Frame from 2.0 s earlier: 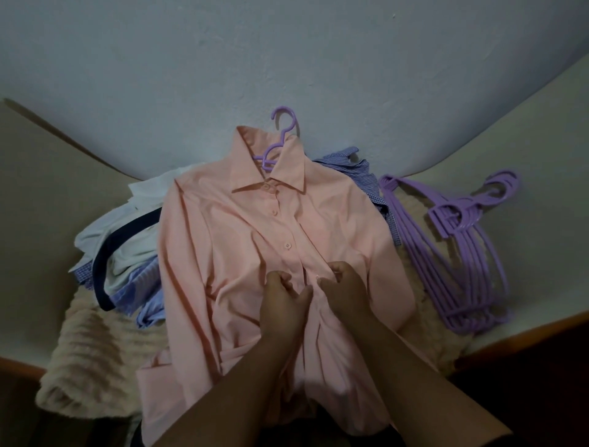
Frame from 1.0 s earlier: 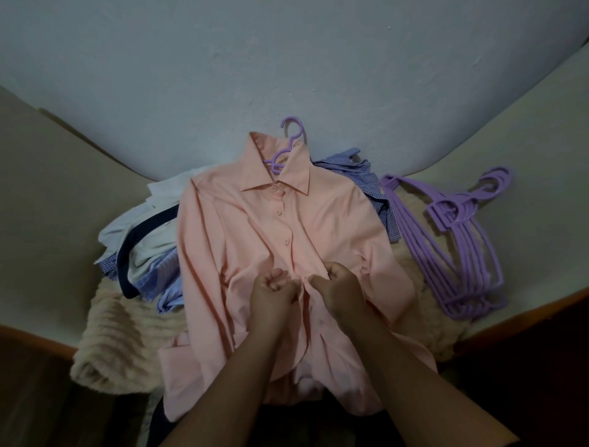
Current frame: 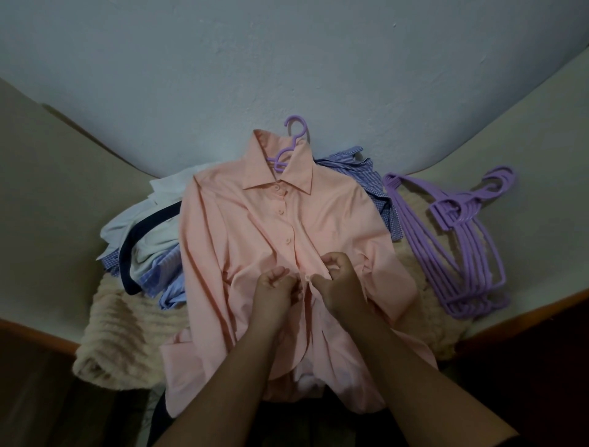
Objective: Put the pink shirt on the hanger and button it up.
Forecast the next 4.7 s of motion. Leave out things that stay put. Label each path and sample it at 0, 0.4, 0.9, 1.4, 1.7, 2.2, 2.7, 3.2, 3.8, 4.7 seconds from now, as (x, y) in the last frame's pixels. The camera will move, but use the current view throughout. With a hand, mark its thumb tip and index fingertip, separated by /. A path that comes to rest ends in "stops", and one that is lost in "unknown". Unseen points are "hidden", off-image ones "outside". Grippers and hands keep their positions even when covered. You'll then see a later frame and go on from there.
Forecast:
pink shirt: (291, 258) (290, 259) (289, 258) (291, 259) (292, 259) (291, 264) (292, 271) (292, 277) stops
left hand: (294, 275)/(292, 271) (301, 280)/(292, 273) (294, 278)/(287, 271) (296, 281)/(290, 272) (294, 278)/(292, 273) (314, 345)/(304, 330) (301, 348)/(297, 339) (302, 357)/(296, 343) (299, 351)/(300, 332) (300, 346)/(302, 327)
right hand: (311, 274)/(320, 258) (310, 274)/(313, 255) (301, 272)/(300, 275) (308, 274)/(306, 265) (314, 272)/(307, 263) (336, 320)/(331, 309) (319, 346)/(323, 338) (312, 355)/(311, 342) (317, 339)/(314, 329) (313, 341)/(313, 332)

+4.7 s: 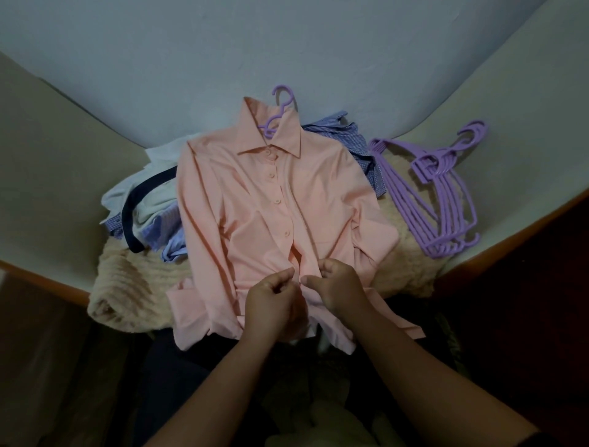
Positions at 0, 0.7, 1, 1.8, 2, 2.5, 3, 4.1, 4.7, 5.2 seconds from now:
left hand: (291, 280)/(293, 266) (294, 282)/(299, 272) (299, 285)/(298, 270) (301, 285)/(300, 268) (300, 282)/(300, 266) (305, 284)/(294, 255) (292, 265)/(288, 256) (287, 267)/(288, 253) (296, 269)/(289, 257) (294, 270)/(288, 259)
right hand: (303, 275)/(303, 270) (300, 273)/(296, 266) (306, 273)/(301, 267) (307, 273)/(307, 267) (306, 274)/(304, 272) (305, 270)/(305, 269) (303, 263)/(313, 252) (291, 294)/(281, 256) (296, 266)/(303, 246) (295, 272)/(304, 251)

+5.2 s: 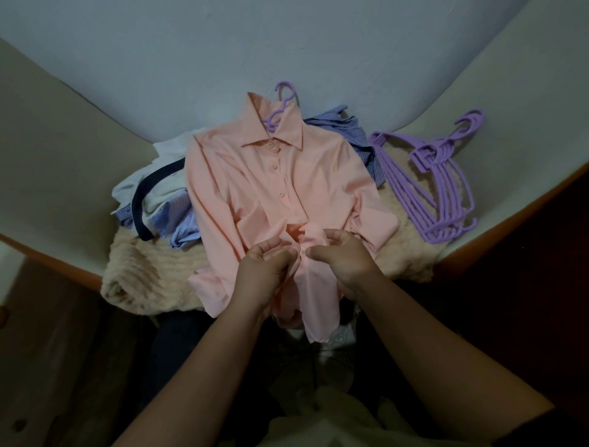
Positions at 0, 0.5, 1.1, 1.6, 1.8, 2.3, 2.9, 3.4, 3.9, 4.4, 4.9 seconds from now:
pink shirt: (287, 209) (287, 212) (288, 218) (286, 216) (286, 213) (285, 204) (282, 198) (282, 199) (284, 202) (284, 198) (289, 208)
purple plastic hanger: (274, 122) (274, 122) (274, 122) (274, 122) (274, 122) (274, 122) (274, 122) (274, 122) (280, 122) (290, 123) (297, 131)
left hand: (296, 250)/(289, 240) (300, 255)/(300, 245) (305, 270)/(292, 251) (300, 266)/(293, 256) (297, 258)/(290, 248) (292, 221)/(291, 216) (264, 139)/(264, 134) (260, 121)/(264, 105) (257, 127)/(257, 108) (263, 99)/(271, 109) (262, 118)/(263, 106)
right hand: (296, 250)/(305, 234) (308, 253)/(322, 233) (308, 260)/(316, 248) (310, 262)/(320, 253) (320, 242)/(330, 231) (322, 218)/(326, 207) (296, 148)/(295, 144) (290, 115)/(285, 103) (301, 130)/(288, 106) (307, 108)/(297, 107) (324, 129)/(319, 122)

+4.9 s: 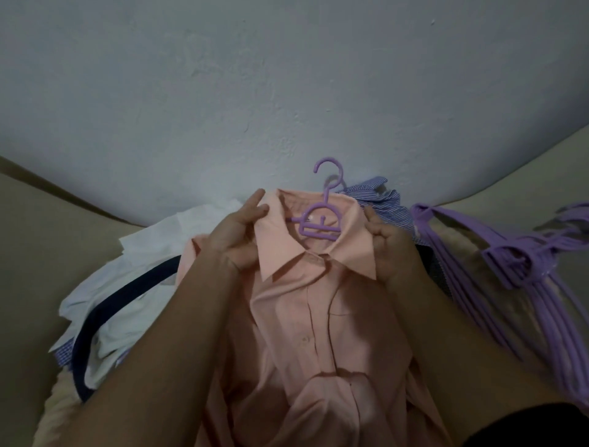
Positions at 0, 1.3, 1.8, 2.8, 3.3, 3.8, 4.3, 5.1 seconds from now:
pink shirt: (311, 350) (305, 343) (299, 311) (239, 301) (206, 298) (230, 306) (263, 346) (311, 258)
purple plastic hanger: (320, 222) (319, 228) (289, 132) hidden hidden hidden hidden hidden
left hand: (271, 212)/(272, 192) (313, 249)/(310, 209) (286, 191)/(268, 81) unknown
right hand: (360, 223)/(351, 207) (356, 235)/(348, 221) (363, 140)/(368, 104) unknown

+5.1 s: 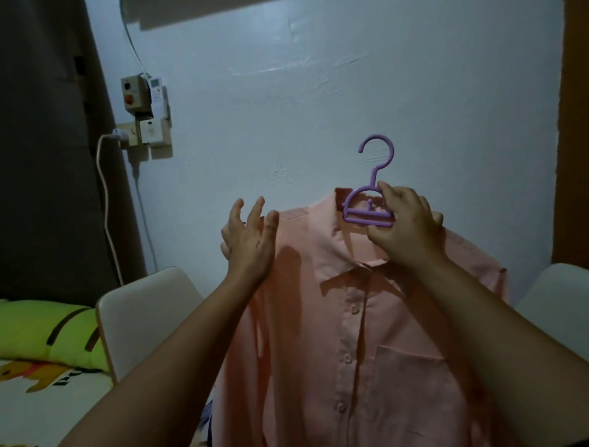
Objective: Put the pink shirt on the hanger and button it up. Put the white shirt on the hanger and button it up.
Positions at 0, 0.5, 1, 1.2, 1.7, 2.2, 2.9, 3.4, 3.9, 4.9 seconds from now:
pink shirt: (346, 346) (358, 346) (351, 344) (327, 338) (247, 314) (182, 358) (188, 372) stops
purple plastic hanger: (369, 206) (375, 209) (354, 208) (321, 207) (200, 206) (129, 268) hidden hidden hidden hidden
white shirt with navy trim: (298, 342) (298, 342) (298, 342) (298, 342) (298, 342) (298, 342) (298, 342) (298, 342) (298, 342) (325, 355)
left hand: (272, 212)/(261, 196) (286, 217)/(283, 223) (293, 263)/(284, 217) (266, 261)/(256, 218) (170, 254)/(148, 220) (102, 285)/(84, 283) (211, 310)/(205, 292) (320, 354)/(315, 341) (311, 367)/(302, 343) (314, 329)/(313, 306)
right hand: (372, 227)/(378, 183) (382, 229)/(383, 186) (359, 226)/(362, 184) (327, 224)/(329, 184) (226, 243)/(245, 224) (172, 281)/(187, 268) (234, 315)/(246, 299) (343, 361)/(350, 350) (326, 362)/(325, 352) (355, 329)/(343, 320)

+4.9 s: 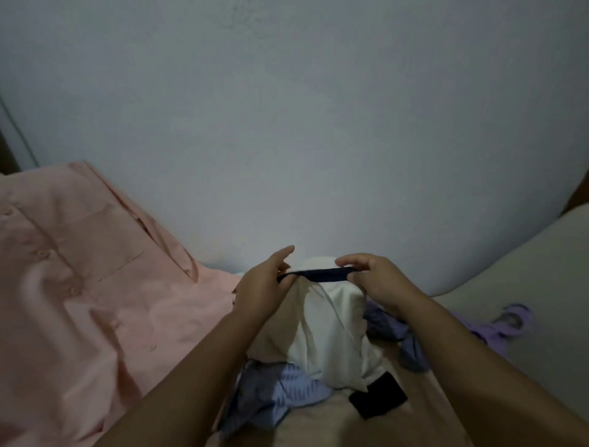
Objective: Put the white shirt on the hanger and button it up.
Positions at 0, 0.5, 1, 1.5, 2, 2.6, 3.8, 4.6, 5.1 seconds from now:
white shirt with navy trim: (318, 327) (366, 332) (458, 339) (478, 352) outside outside (327, 415) (313, 443) (313, 443)
purple plastic hanger: hidden hidden hidden hidden hidden hidden hidden (482, 361) (474, 350)
left hand: (292, 273)/(290, 243) (362, 218)/(353, 177) (433, 249)/(470, 198) (368, 263)/(381, 251) outside unknown
right hand: (349, 277)/(335, 265) (405, 249)/(382, 218) outside/(536, 81) outside unknown

